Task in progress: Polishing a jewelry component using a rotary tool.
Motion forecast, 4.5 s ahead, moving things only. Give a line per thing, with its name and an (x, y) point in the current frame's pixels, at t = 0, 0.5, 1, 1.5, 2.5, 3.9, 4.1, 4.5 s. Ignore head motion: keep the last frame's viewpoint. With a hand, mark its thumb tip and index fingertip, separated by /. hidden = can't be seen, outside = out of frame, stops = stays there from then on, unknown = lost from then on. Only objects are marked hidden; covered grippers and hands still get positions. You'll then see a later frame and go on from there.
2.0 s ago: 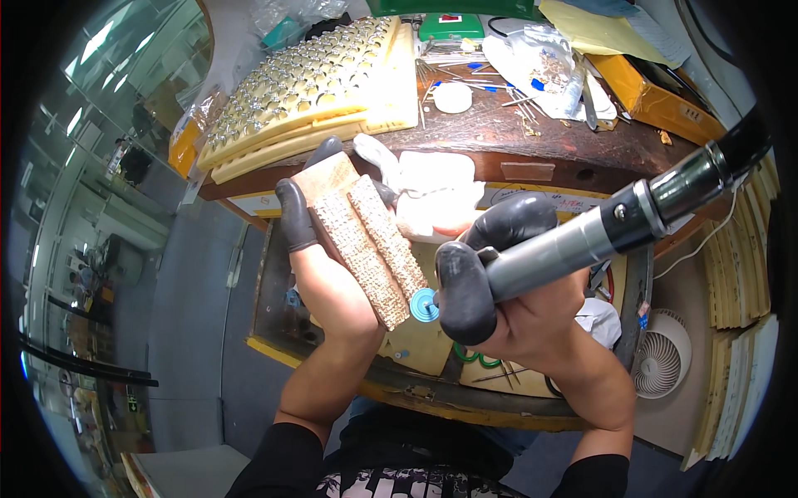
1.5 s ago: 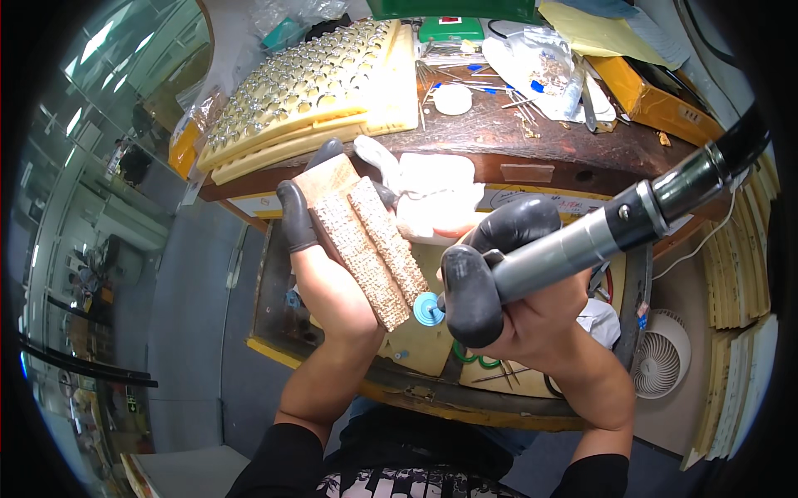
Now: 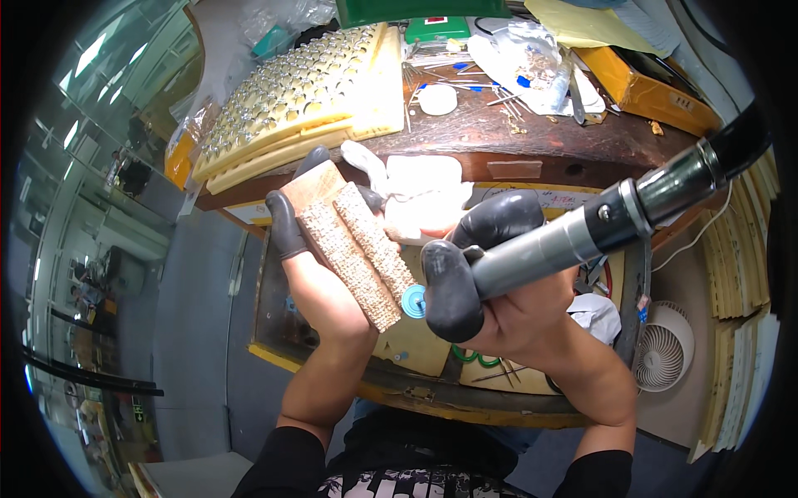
wooden block with rows of gold jewelry pieces: (349, 243) (351, 242) (352, 244) (349, 242) (329, 233) (324, 192) (325, 194) (338, 199)
gray rotary handpiece with blue polishing wheel: (570, 239) (564, 233) (570, 232) (575, 232) (604, 250) (590, 277) (581, 265) (571, 227)
left hand: (262, 202)/(325, 152) (264, 201)/(322, 152) (264, 203)/(323, 153) (261, 203)/(321, 153) (259, 198)/(320, 164) (260, 149)/(345, 140) (260, 147)/(349, 145) (267, 145)/(354, 139)
right hand: (430, 246)/(449, 249) (428, 248)/(448, 253) (434, 245)/(451, 250) (433, 243)/(446, 248) (449, 258)/(479, 239) (421, 280)/(454, 256) (423, 263)/(449, 216) (425, 245)/(452, 233)

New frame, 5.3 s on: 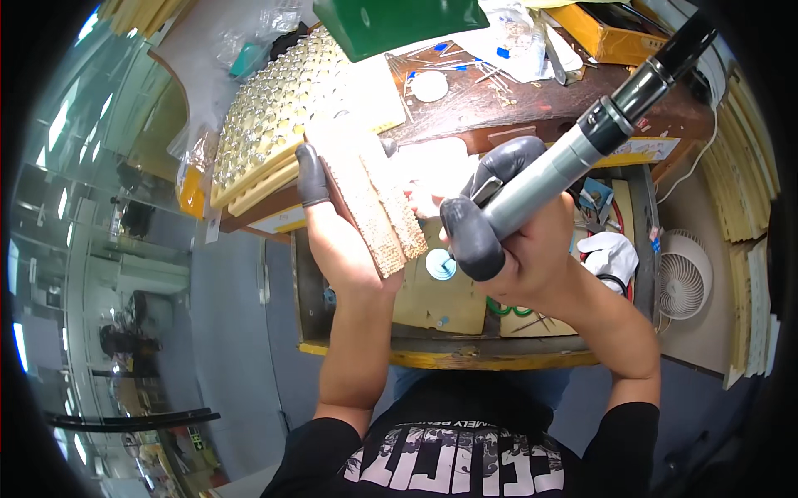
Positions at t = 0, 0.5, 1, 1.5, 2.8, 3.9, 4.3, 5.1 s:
gray rotary handpiece with blue polishing wheel: (554, 171) (558, 176) (558, 179) (559, 180) (554, 182) (557, 179) (565, 180) (566, 182)
right hand: (444, 210)/(460, 201) (444, 203)/(458, 200) (440, 211)/(461, 206) (440, 217)/(442, 212) (433, 217)/(453, 217) (436, 216)/(447, 213) (447, 209)/(456, 211) (446, 205)/(452, 206)

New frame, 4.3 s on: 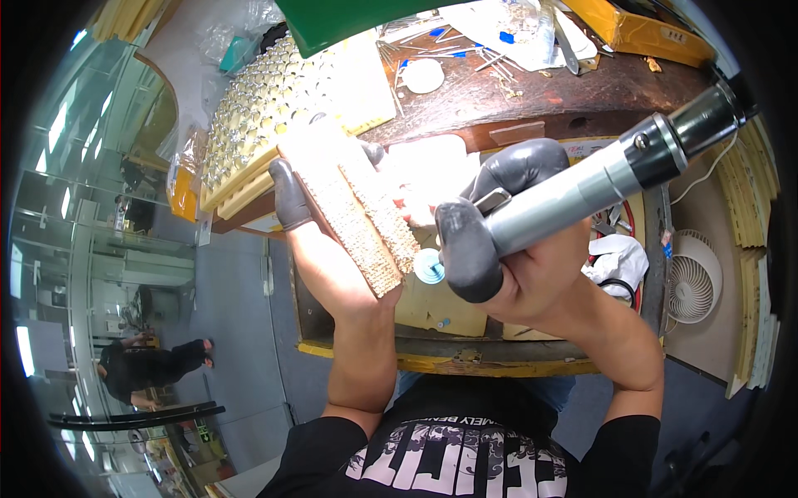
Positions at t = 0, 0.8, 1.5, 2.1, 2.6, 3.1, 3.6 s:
right hand: (447, 219)/(458, 220) (446, 213)/(454, 213) (445, 207)/(462, 202) (446, 207)/(463, 206) (442, 221)/(473, 191) (442, 217)/(458, 214) (439, 222)/(460, 214)

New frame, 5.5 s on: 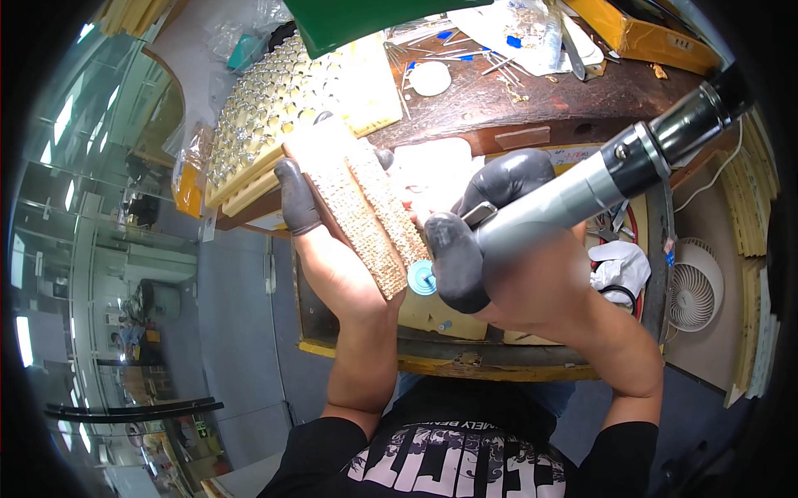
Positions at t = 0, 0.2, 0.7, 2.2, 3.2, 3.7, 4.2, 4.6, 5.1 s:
wooden block with rows of gold jewelry pieces: (357, 208) (352, 209) (356, 208) (355, 207) (352, 208) (355, 207) (325, 243) (359, 253) (446, 273)
gray rotary handpiece with blue polishing wheel: (570, 200) (581, 197) (585, 201) (592, 205) (593, 212) (613, 201) (633, 222) (581, 344) (573, 308)
left hand: (268, 177)/(325, 136) (270, 179)/(338, 135) (272, 177)/(325, 136) (267, 175)/(318, 136) (273, 169)/(324, 130) (270, 180)/(324, 137) (248, 251)/(282, 190) (283, 310)/(283, 233) (429, 342)/(379, 272)
right hand: (429, 230)/(458, 225) (438, 226)/(461, 221) (442, 222)/(463, 213) (446, 230)/(477, 201) (447, 232)/(476, 205) (471, 216)/(502, 190) (539, 204)/(566, 189) (477, 348)/(513, 338) (494, 314)/(493, 292)

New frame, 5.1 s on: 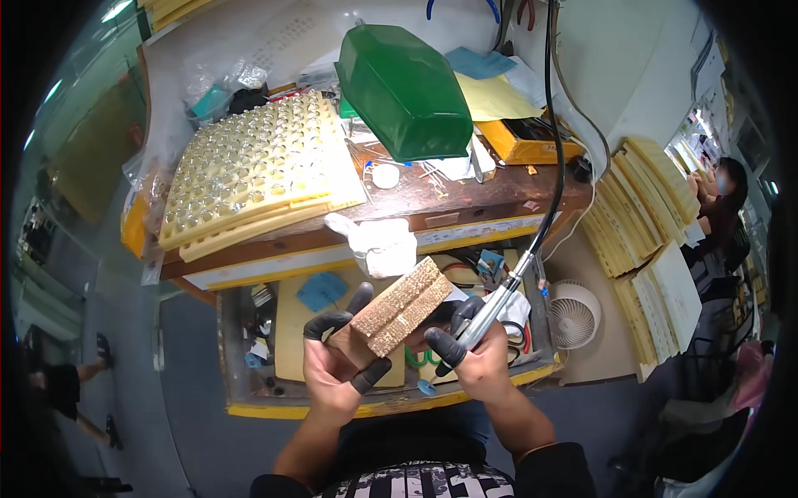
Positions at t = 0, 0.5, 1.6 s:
wooden block with rows of gold jewelry pieces: (390, 312) (396, 321) (345, 331)
gray rotary handpiece with blue polishing wheel: (484, 319) (483, 316) (519, 279)
left hand: (381, 370)/(338, 316) (349, 360)/(353, 320) (304, 318)/(344, 293)
right hand: (430, 334)/(425, 322) (426, 339)/(428, 337) (446, 314)/(486, 268)

